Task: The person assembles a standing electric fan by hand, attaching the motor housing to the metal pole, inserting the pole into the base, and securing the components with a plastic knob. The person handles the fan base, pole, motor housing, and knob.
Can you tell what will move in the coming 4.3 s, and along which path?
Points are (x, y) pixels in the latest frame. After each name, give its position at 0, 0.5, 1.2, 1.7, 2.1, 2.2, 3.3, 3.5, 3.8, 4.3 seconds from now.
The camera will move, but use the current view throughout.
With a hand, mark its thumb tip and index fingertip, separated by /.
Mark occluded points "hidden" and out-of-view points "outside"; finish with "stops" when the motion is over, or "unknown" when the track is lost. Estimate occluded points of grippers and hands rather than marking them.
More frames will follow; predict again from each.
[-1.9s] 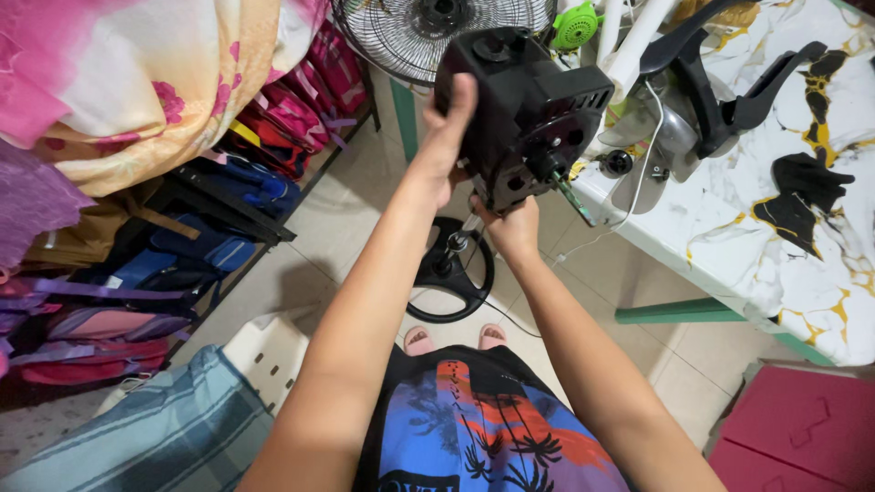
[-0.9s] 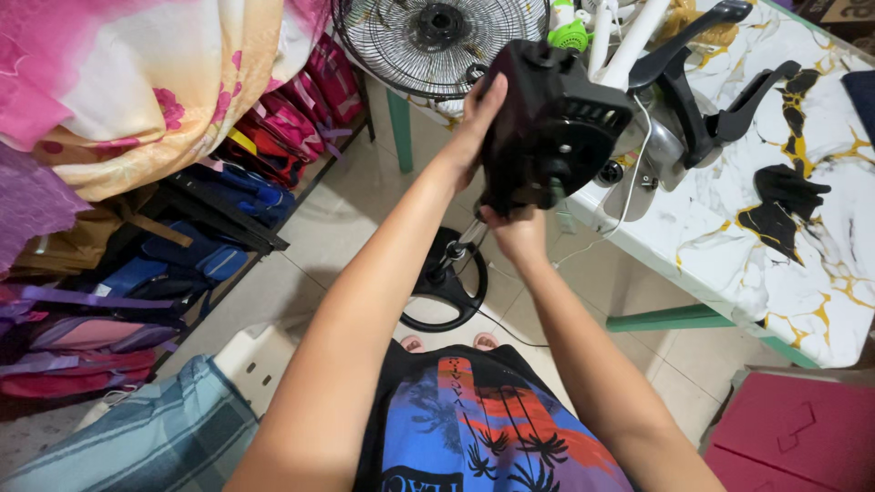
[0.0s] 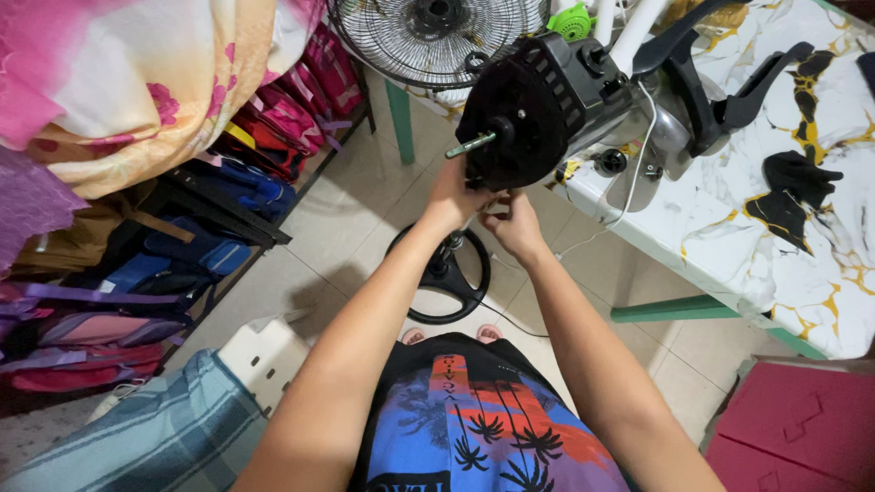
black fan motor housing: (540, 112) (544, 115) (508, 115) (535, 98) (657, 85) (693, 96) (770, 124) (771, 142) (715, 106) (591, 97)
chrome fan stand pole: (457, 235) (467, 220) (471, 212) (483, 204) (483, 201) (487, 197) (473, 200) (475, 198) (483, 199) (474, 212)
left hand: (504, 197)/(484, 154) (493, 191)/(481, 150) (489, 216)/(475, 185) (490, 217)/(491, 189) (486, 209)/(491, 192) (498, 206)/(494, 188) (482, 208)/(483, 182) (480, 203)/(481, 180) (483, 204)/(494, 188) (490, 202)/(495, 177)
right hand: (479, 218)/(498, 182) (492, 221)/(512, 182) (491, 197)/(499, 183) (515, 182)/(525, 173) (553, 182)/(573, 153) (565, 181)/(586, 154) (625, 231)/(604, 176) (628, 240)/(601, 183) (567, 212)/(575, 165) (511, 191)/(515, 170)

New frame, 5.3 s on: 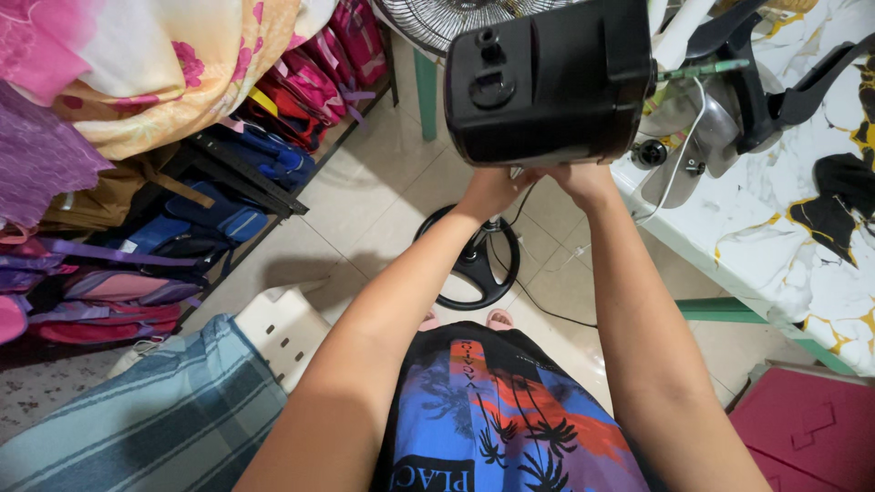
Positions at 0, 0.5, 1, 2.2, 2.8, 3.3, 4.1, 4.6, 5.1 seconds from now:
black fan motor housing: (547, 85) (550, 79) (516, 92) (535, 84) (538, 79) (536, 81) (539, 76) (550, 53) (545, 68)
chrome fan stand pole: (507, 183) (513, 175) (511, 187) (512, 186) (527, 190) stops
left hand: (540, 174)/(535, 152) (531, 183)/(521, 147) (520, 188)/(519, 162) (512, 188)/(506, 165) (510, 168)/(505, 160) (513, 175)/(508, 159) (499, 163)/(503, 162) (523, 154)/(523, 133) (514, 161)/(508, 152)
right hand: (534, 163)/(536, 153) (522, 165)/(527, 154) (514, 175)/(524, 162) (532, 163)/(537, 151) (535, 160)/(546, 143) (534, 160)/(546, 143) (535, 154)/(550, 131) (547, 131)/(556, 112) (544, 145)/(554, 124)

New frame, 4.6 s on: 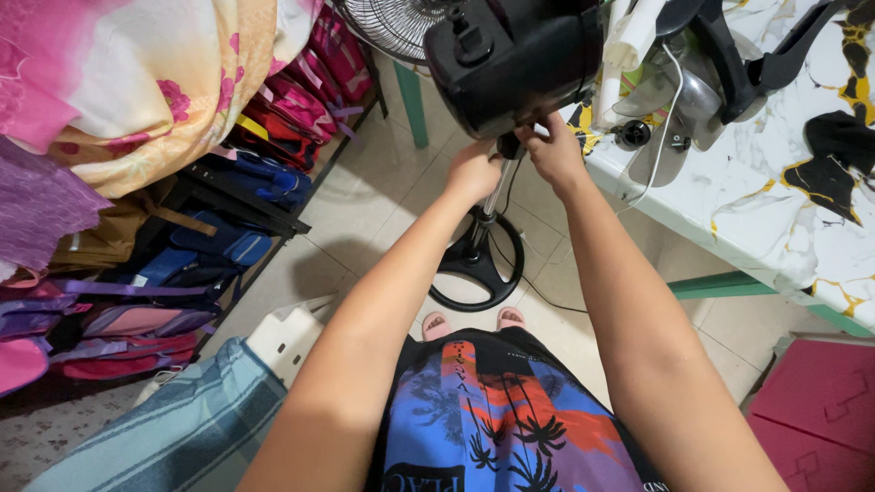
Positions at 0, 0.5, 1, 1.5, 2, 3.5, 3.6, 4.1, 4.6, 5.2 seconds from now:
black fan motor housing: (514, 57) (511, 72) (488, 112) (502, 68) (502, 64) (526, 58) (525, 56) (538, 56) (520, 53) (517, 119)
left hand: (500, 156)/(498, 136) (493, 164)/(487, 156) (493, 170)/(497, 157) (489, 163)/(482, 147) (514, 130)/(506, 125) (535, 139)/(528, 121) (535, 145)/(524, 125) (535, 143)/(523, 117) (533, 151)/(516, 122) (534, 177)/(532, 158)
right hand: (519, 131)/(526, 113) (518, 145)/(526, 125) (511, 179)/(515, 165) (516, 165)/(530, 124) (521, 140)/(521, 106) (519, 155)/(520, 137) (523, 151)/(522, 130) (514, 145)/(531, 115) (510, 156)/(529, 129) (535, 178)/(532, 164)

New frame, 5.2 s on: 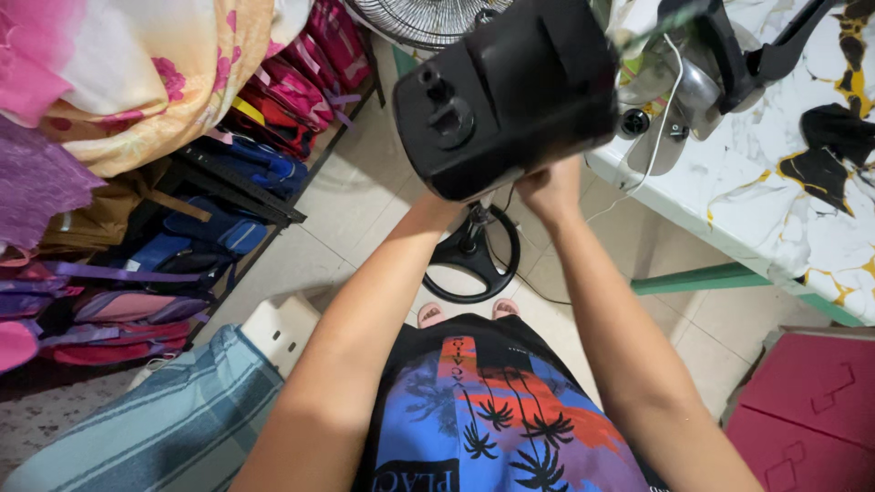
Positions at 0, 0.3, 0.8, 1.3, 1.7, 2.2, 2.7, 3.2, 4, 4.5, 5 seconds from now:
black fan motor housing: (506, 104) (564, 70) (793, 131) (819, 129) (774, 131) (791, 158) (791, 158) hidden hidden hidden hidden
chrome fan stand pole: (474, 209) (474, 209) (474, 209) (474, 209) (474, 209) (474, 209) (478, 195) (473, 193) (487, 223) stops
black plastic locking knob: (479, 219) (479, 219) (479, 219) (479, 219) (479, 219) (479, 219) (474, 235) (479, 236) (484, 236) stops
left hand: (524, 164)/(522, 144) (548, 138)/(548, 125) (694, 213)/(677, 192) (771, 213)/(753, 206) (745, 198)/(722, 184) (664, 216)/(664, 213) (487, 247)/(477, 242) (463, 214)/(476, 206) (499, 234)/(489, 228) (498, 236)/(490, 232) (499, 237)/(492, 223)
right hand: (525, 165)/(522, 149) (554, 149)/(554, 143) (673, 207)/(693, 196) (755, 211)/(778, 208) (733, 194)/(747, 203) (710, 196)/(762, 185) (484, 211)/(496, 188) (459, 214)/(465, 211) (475, 223)/(481, 223) stops

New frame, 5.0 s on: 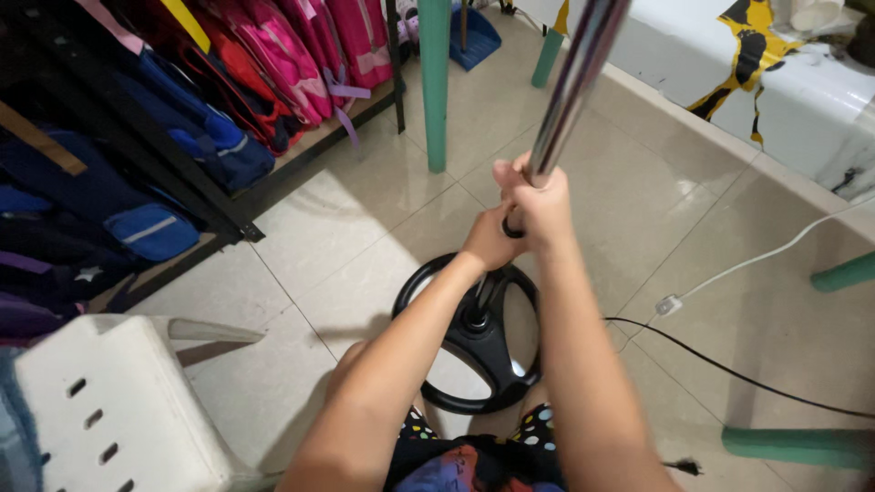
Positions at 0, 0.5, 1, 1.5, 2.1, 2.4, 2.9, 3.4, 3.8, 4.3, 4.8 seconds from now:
chrome fan stand pole: (558, 126) (564, 128) (557, 128) (568, 108) (573, 113) (574, 108) (579, 107) (578, 112) (553, 122) (550, 129) (569, 125)
left hand: (533, 235)/(522, 212) (534, 243)/(531, 222) (531, 219)/(521, 209) (535, 203)/(522, 189) (540, 228)/(529, 220) (532, 254)/(525, 195) (540, 235)/(528, 232) (546, 218)/(518, 216) (538, 245)/(526, 240) (535, 250)/(521, 203) (548, 239)/(517, 215)
right hand: (501, 165)/(515, 177) (506, 180)/(511, 174) (521, 146)/(520, 174) (503, 121)/(539, 149) (515, 171)/(533, 170) (532, 158)/(534, 144) (531, 132)/(530, 141) (535, 116)/(545, 140) (511, 131)/(525, 148) (508, 130)/(524, 153) (535, 117)/(538, 147)

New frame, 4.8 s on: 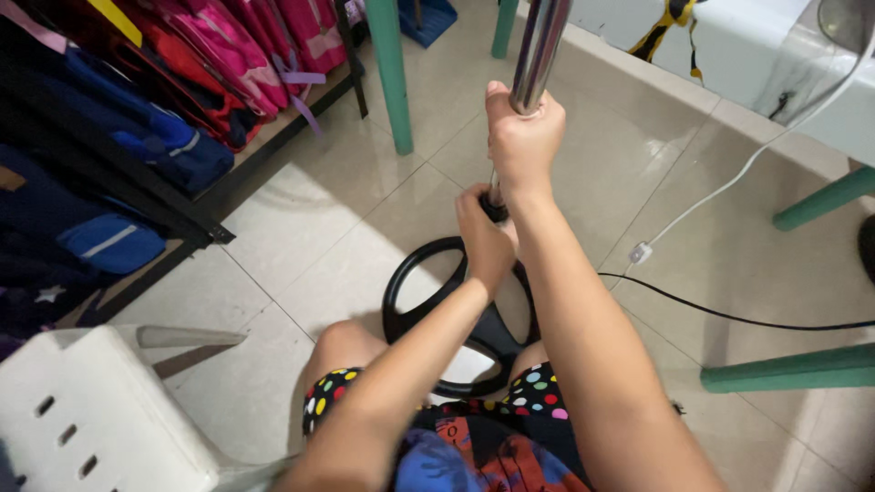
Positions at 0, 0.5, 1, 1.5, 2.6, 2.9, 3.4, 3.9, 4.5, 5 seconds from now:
chrome fan stand pole: (529, 85) (539, 89) (535, 94) (531, 94) (537, 93) (533, 91) (536, 95) (545, 96) (530, 118) (531, 125)
black plastic locking knob: (495, 208) (501, 204) (496, 214) (497, 210) (499, 205) (497, 209) (501, 200) (514, 179) (536, 108) (538, 87)
left hand: (524, 208)/(491, 187) (516, 228)/(525, 215) (499, 235)/(492, 164) (520, 244)/(476, 196) (525, 225)/(477, 181) (512, 234)/(485, 192) (512, 230)/(488, 176) (504, 204)/(506, 155) (508, 183)/(497, 143) (515, 201)/(513, 170)
right hand: (496, 80)/(502, 111) (491, 96)/(512, 117) (488, 101)/(507, 119) (490, 94)/(504, 120) (493, 91)/(510, 117) (488, 99)/(505, 120) (491, 98)/(510, 121) (497, 102)/(512, 118) (507, 118)/(535, 88) (536, 59)/(528, 57)

